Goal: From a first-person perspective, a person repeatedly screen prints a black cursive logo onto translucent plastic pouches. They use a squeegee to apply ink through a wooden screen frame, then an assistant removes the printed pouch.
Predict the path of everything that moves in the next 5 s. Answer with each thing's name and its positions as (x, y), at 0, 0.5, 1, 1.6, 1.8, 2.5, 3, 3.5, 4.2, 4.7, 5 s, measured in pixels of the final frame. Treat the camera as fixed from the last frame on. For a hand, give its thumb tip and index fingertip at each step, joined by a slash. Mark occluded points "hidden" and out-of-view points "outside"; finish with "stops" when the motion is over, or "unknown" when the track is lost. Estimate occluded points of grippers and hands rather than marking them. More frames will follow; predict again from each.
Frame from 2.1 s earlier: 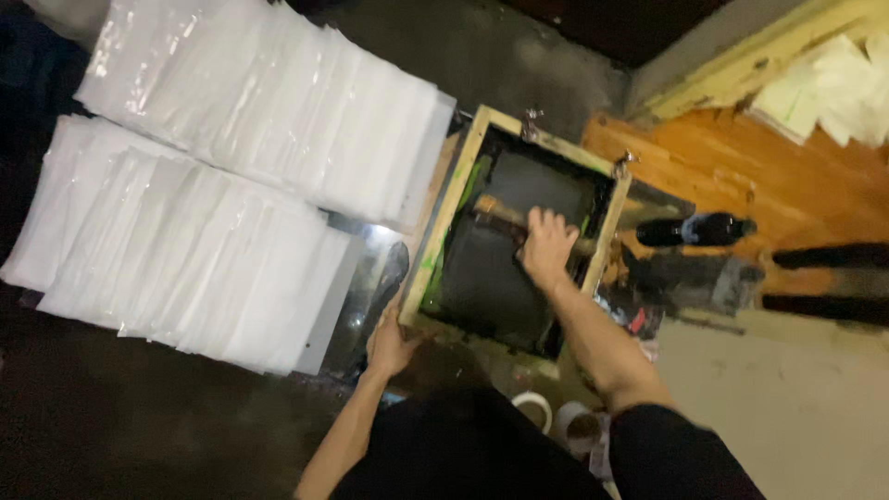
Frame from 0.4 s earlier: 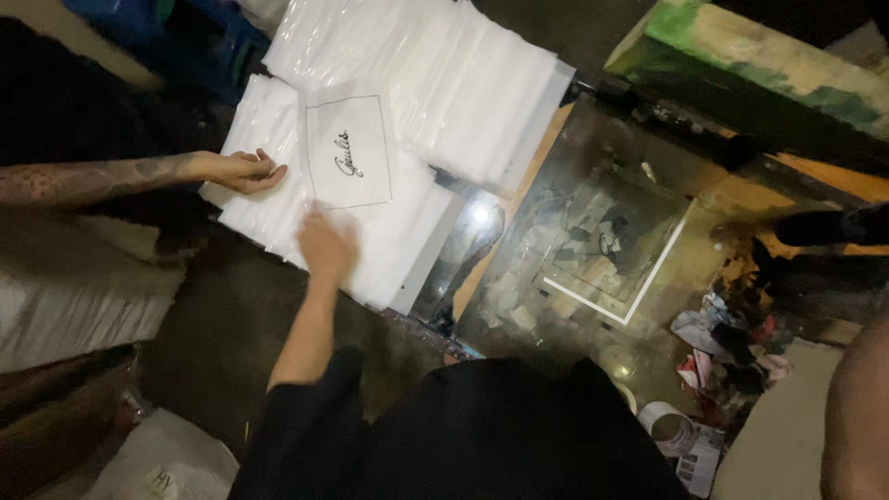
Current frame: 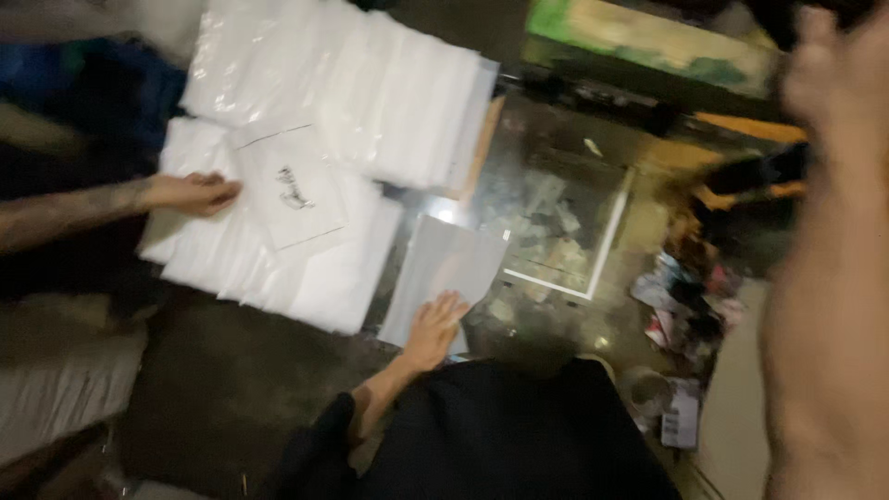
wooden screen printing frame: (660, 49) (681, 55) (713, 66) (561, 199) (557, 198) (561, 203) (559, 193) (589, 181) (629, 29) (655, 46) (672, 57)
wooden squeegee: (792, 21) (808, 16) (834, 8) (592, 210) (606, 104) (562, 272) (588, 146) (625, 247) hidden hidden hidden
translucent plastic pouch: (444, 278) (569, 217) (567, 216) hidden hidden hidden hidden hidden (445, 200) (228, 170) (227, 176)
translucent plastic pouch: hidden hidden hidden hidden hidden hidden hidden hidden hidden (351, 256) (399, 273)
left hand: (457, 324)/(468, 303) (591, 266)/(597, 236) (593, 264)/(600, 232) (486, 295)/(468, 285) (480, 298)/(464, 284) (481, 299)/(452, 285) (482, 290)/(455, 279) (503, 248)/(479, 234) (400, 236)/(400, 246) (234, 226)/(202, 224) (409, 320)/(415, 293)

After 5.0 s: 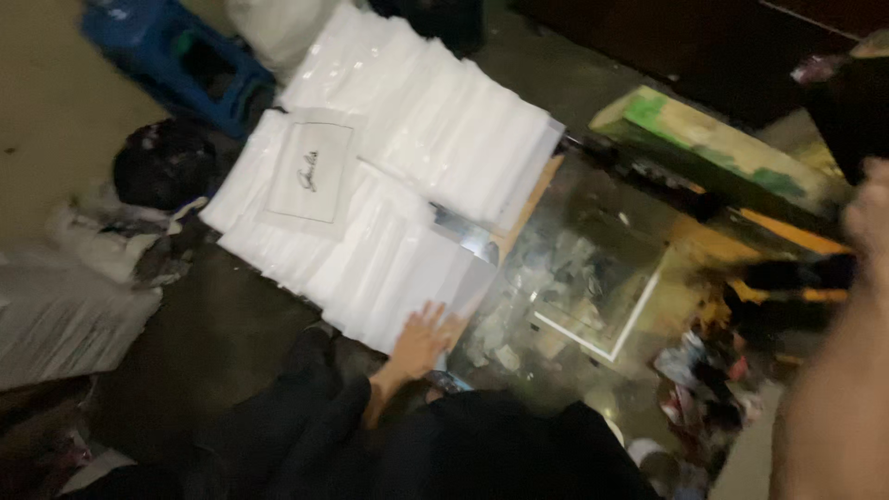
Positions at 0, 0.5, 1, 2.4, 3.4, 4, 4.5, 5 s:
wooden screen printing frame: (764, 152) (789, 173) (790, 158) (605, 260) (614, 255) (710, 202) (797, 171) (737, 142)
wooden squeegee: hidden outside outside (595, 311) (631, 226) (827, 207) outside (869, 116)
translucent plastic pouch: (444, 289) (607, 277) (609, 264) hidden hidden (605, 276) (612, 270) (440, 182)
left hand: (444, 335)/(456, 312) (614, 324)/(626, 297) (621, 312)/(631, 285) (528, 335)/(513, 321) (514, 332)/(506, 331) (548, 264)/(543, 253) (531, 285)/(521, 287) (366, 243)/(346, 236)

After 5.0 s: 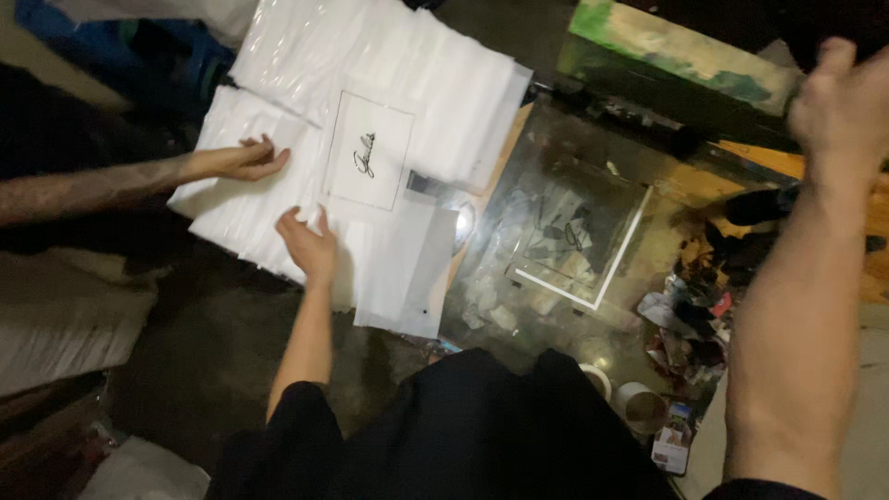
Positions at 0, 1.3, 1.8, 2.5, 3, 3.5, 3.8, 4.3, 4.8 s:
wooden screen printing frame: (694, 72) hidden (739, 88) (734, 79) (731, 85) (601, 182) (578, 203) (580, 200) (576, 187)
wooden squeegee: (827, 28) hidden (832, 26) (830, 20) (821, 33) (600, 251) (627, 142) (573, 260) (609, 164)
translucent plastic pouch: (414, 267) (583, 217) (614, 233) (583, 217) (583, 216) hidden hidden hidden hidden
left hand: (330, 217)/(308, 211) (569, 200)/(550, 203) (543, 269)/(551, 240) (541, 249)/(545, 218) (540, 247)/(543, 217) (506, 268)/(493, 243) (485, 280)/(471, 272) (487, 279)/(469, 275) (480, 265)/(458, 265)

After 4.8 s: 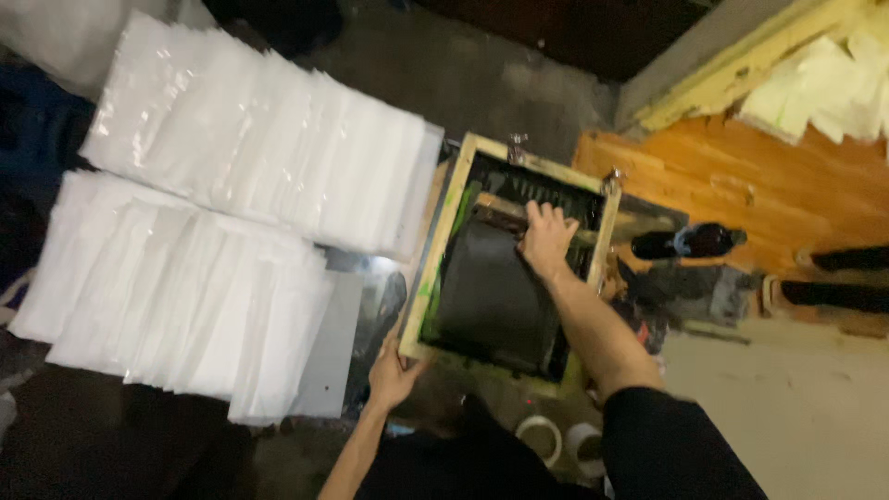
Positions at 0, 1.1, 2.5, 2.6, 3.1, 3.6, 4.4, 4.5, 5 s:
wooden screen printing frame: (511, 261) (595, 230) (634, 243) (633, 242) (589, 257) (512, 272) (511, 260) (511, 261) (532, 267)
wooden squeegee: (535, 225) (696, 174) (690, 199) (689, 198) (625, 246) (544, 201) (507, 305) (525, 253) (531, 335)
translucent plastic pouch: hidden (411, 301) (326, 261) stops
translucent plastic pouch: (328, 344) hidden (509, 281) (510, 283) (521, 321) hidden hidden hidden hidden
left hand: (429, 355)/(406, 358) (354, 286)/(354, 289) (541, 335)/(543, 294) (541, 336)/(543, 294) (490, 318)/(478, 295) (398, 340)/(426, 352) (397, 338)/(423, 354) (397, 338)/(421, 353) (428, 348)/(433, 340)
right hand: (525, 242)/(529, 214) (694, 220)/(722, 186) (677, 233)/(712, 186) (674, 232)/(710, 186) (634, 287)/(651, 253) (532, 222)/(540, 190) (504, 320)/(505, 298) (519, 268)/(520, 245) (535, 351)/(535, 325)

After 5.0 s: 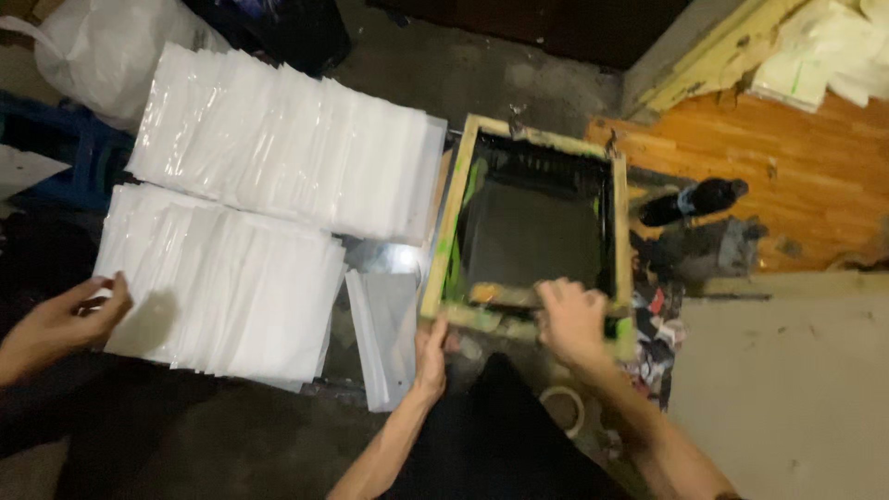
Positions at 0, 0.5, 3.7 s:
wooden screen printing frame: (535, 233) (609, 182) (613, 167)
wooden squeegee: (539, 299) (667, 146) (678, 114)
translucent plastic pouch: (388, 333) (388, 333) (487, 282)
left hand: (442, 318)/(446, 312) (464, 279)/(459, 286) (482, 274)/(443, 256)
right hand: (544, 314)/(542, 288) (668, 183)/(683, 133) (658, 119)/(694, 90)

